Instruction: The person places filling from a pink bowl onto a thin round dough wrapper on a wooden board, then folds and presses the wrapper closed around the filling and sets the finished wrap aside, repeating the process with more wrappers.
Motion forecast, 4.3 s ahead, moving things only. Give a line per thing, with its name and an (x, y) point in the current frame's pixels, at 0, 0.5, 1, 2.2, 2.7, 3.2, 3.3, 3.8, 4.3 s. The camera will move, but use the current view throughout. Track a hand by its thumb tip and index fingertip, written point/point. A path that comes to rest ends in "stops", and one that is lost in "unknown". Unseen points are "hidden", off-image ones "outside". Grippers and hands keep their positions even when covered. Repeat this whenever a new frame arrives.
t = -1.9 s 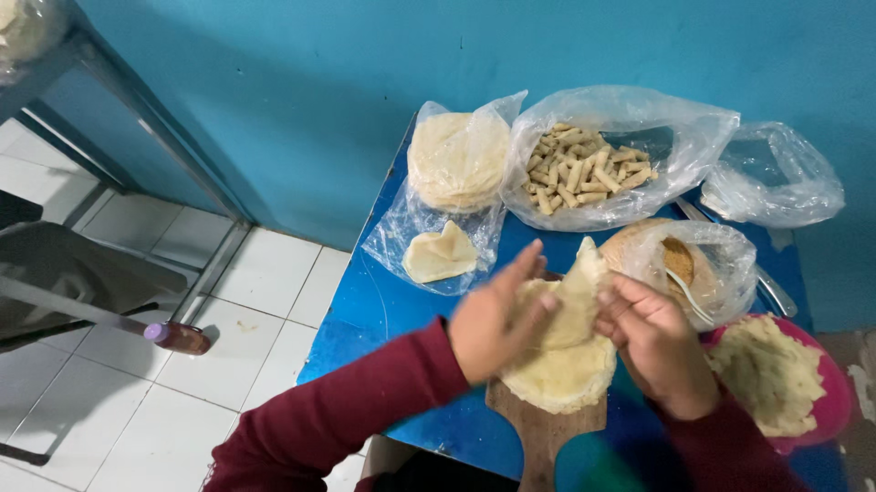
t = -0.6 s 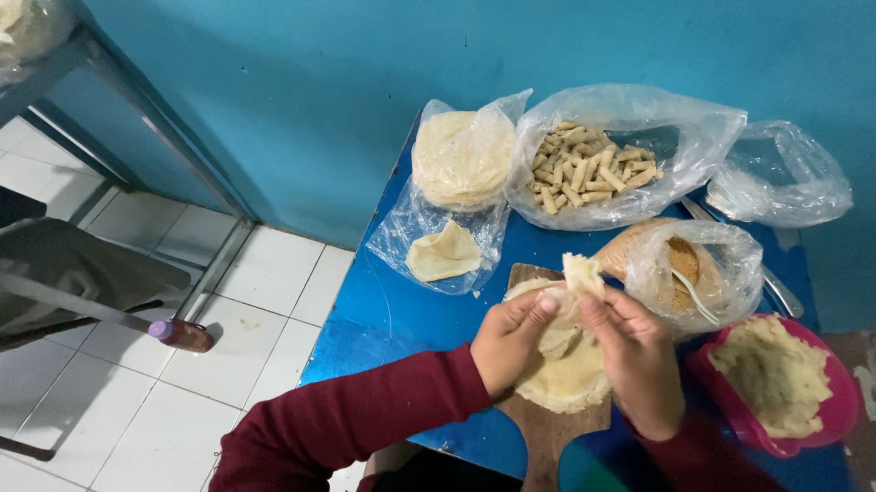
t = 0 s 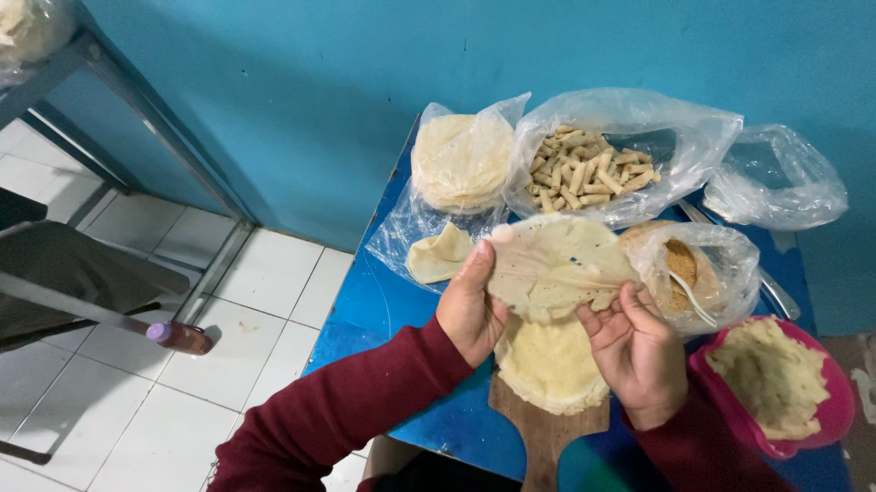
thin round dough wrapper: (561, 268) (641, 271) (553, 336) (549, 327) (550, 333) (550, 333) (550, 333) (550, 333) hidden
thin round dough wrapper: (550, 267) (499, 246) (471, 227) (489, 244) (498, 253) (506, 262) (516, 260) (558, 323) (551, 335)
left hand: (480, 241)/(517, 236) (434, 211)/(483, 199) (423, 203)/(463, 182) (452, 208)/(492, 201) (458, 213)/(498, 206) (479, 228)/(511, 217) (489, 238)/(516, 217) (545, 321)/(550, 266) (545, 305)/(540, 309)
right hand: (631, 284)/(619, 276) (720, 264)/(698, 237) (590, 305)/(580, 278) (531, 367)/(524, 337) (515, 375)/(517, 333) (527, 370)/(522, 331) (559, 337)/(547, 320) (607, 350)/(574, 291) (561, 391)/(562, 298)

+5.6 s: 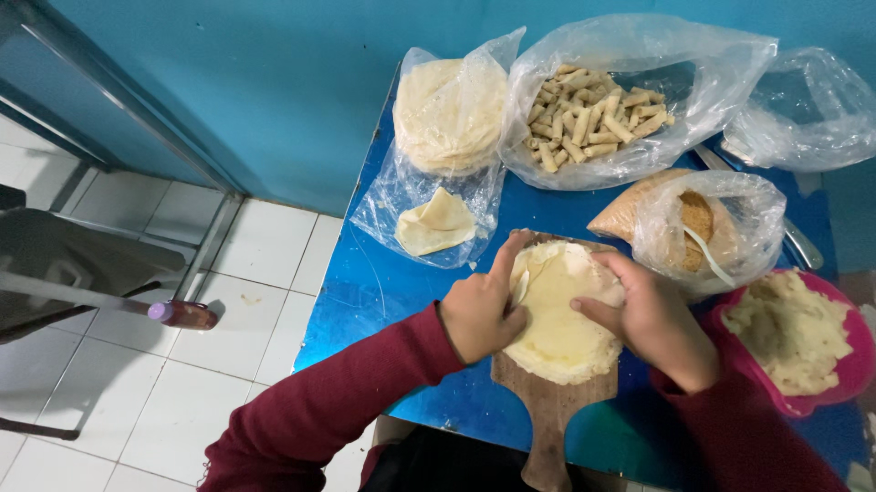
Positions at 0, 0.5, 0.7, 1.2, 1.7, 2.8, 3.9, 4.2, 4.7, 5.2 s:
creased dough wrapper: (435, 223) (435, 223) (435, 223) (435, 223) (435, 223) (435, 223) (435, 223) (446, 222) (559, 293) (589, 298)
left hand: (522, 312)/(519, 229) (524, 316)/(512, 237) (533, 309)/(519, 262) (517, 304)/(532, 275) (559, 344)/(562, 291) (567, 355)/(563, 288) (502, 297)/(507, 277) (438, 229)/(434, 224) (492, 205)/(513, 208) (541, 279)/(537, 196)
right hand: (574, 305)/(587, 264) (590, 323)/(598, 253) (589, 305)/(604, 249) (542, 328)/(558, 245) (581, 263)/(560, 237) (533, 306)/(550, 246) (523, 312)/(536, 249) (529, 303)/(545, 240) (584, 288)/(578, 229) (621, 263)/(608, 244)

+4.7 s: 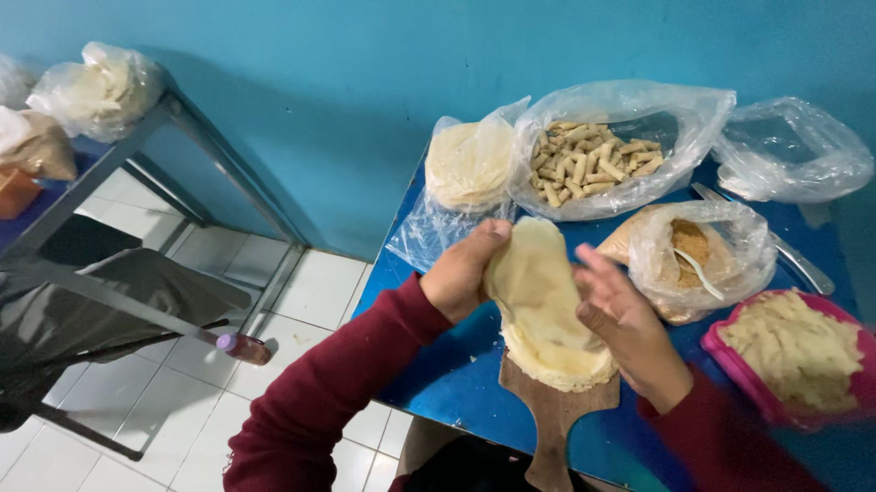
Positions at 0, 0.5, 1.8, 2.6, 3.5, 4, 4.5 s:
creased dough wrapper: (537, 283) (570, 298) (572, 330) (566, 331) (571, 338) (578, 335) (579, 330)
left hand: (499, 229)/(519, 234) (543, 294)/(540, 224) (569, 306)/(563, 294) (567, 309)/(575, 290) (569, 313)/(576, 294) (565, 317)/(578, 291) (570, 328)/(571, 293)
right hand: (583, 303)/(582, 255) (623, 286)/(611, 270) (586, 316)/(594, 314) (577, 315)/(584, 298) (580, 324)/(594, 320) (600, 284)/(607, 280) (598, 366)/(595, 351)

